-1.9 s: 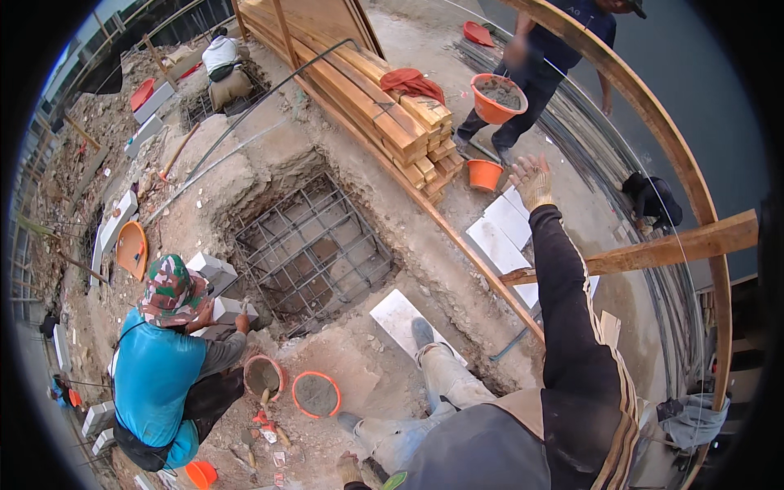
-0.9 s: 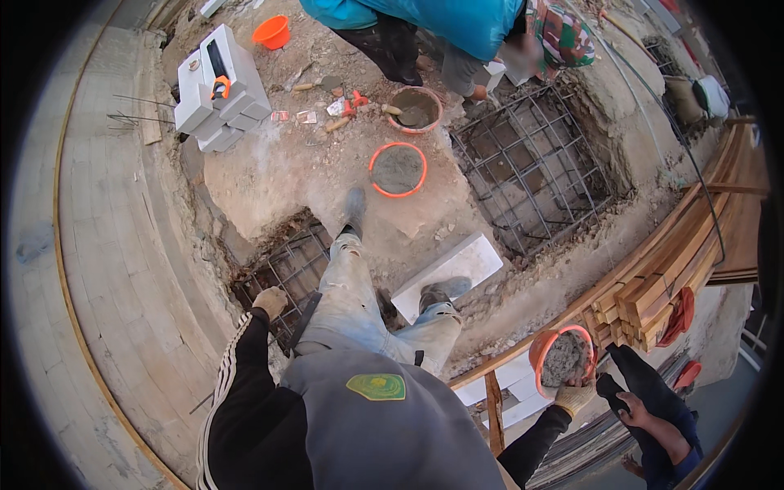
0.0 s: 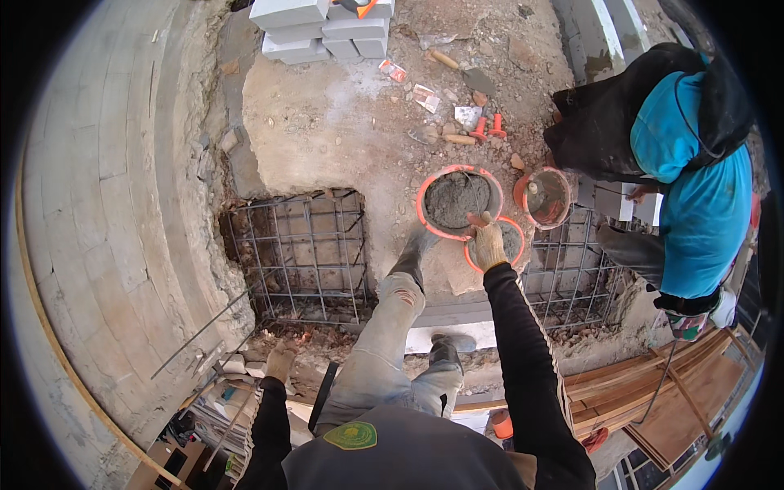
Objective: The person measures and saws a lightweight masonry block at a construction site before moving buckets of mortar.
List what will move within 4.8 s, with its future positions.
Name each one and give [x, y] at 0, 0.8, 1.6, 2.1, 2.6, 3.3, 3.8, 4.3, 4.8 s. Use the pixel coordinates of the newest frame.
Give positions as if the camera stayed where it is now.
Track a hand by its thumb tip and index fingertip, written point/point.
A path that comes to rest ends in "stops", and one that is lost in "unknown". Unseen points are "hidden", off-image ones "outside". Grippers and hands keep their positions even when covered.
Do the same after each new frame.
orange bucket of mortar: [459, 202] [466, 183] stops
left hand: [291, 353]/[294, 348] [326, 333]/[330, 328] [375, 326]/[378, 315] [357, 258]/[365, 251] [315, 269]/[322, 261] [329, 298]/[331, 294] [209, 194]/[219, 190] [215, 63]/[225, 66] [236, 63]/[241, 60]
right hand: [472, 216]/[473, 220] [471, 281]/[476, 270] [480, 416]/[477, 412] [525, 401]/[521, 395] [531, 353]/[522, 349] [541, 275]/[535, 275] [439, 75]/[430, 80] [424, 165]/[426, 170] [452, 105]/[446, 103]

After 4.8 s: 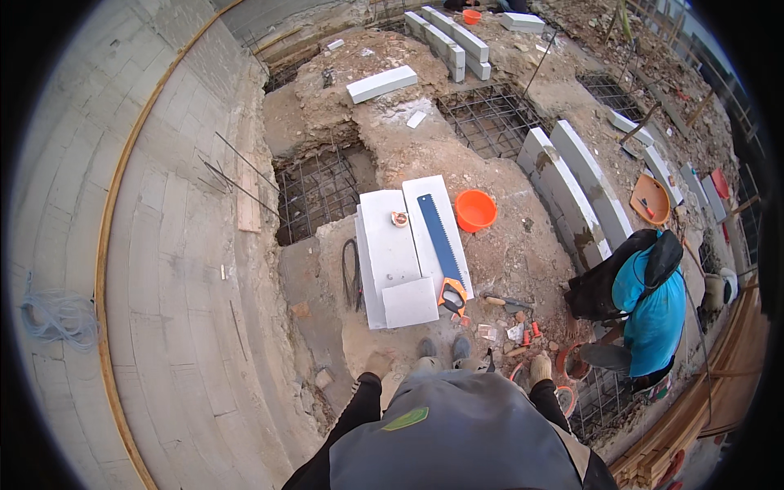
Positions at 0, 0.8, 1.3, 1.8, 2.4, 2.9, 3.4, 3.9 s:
left hand: [394, 360]/[394, 356] [400, 336]/[402, 331] [454, 294]/[456, 292] [471, 295]/[474, 295] [473, 306]/[476, 308] [476, 327]/[480, 325] [427, 346]/[429, 341] [437, 338]/[440, 334]
right hand: [534, 359]/[530, 358] [510, 402]/[511, 399] [489, 434]/[488, 432] [425, 426]/[423, 427] [436, 438]/[435, 434] [454, 457]/[449, 449] [511, 453]/[510, 450] [518, 414]/[514, 412]

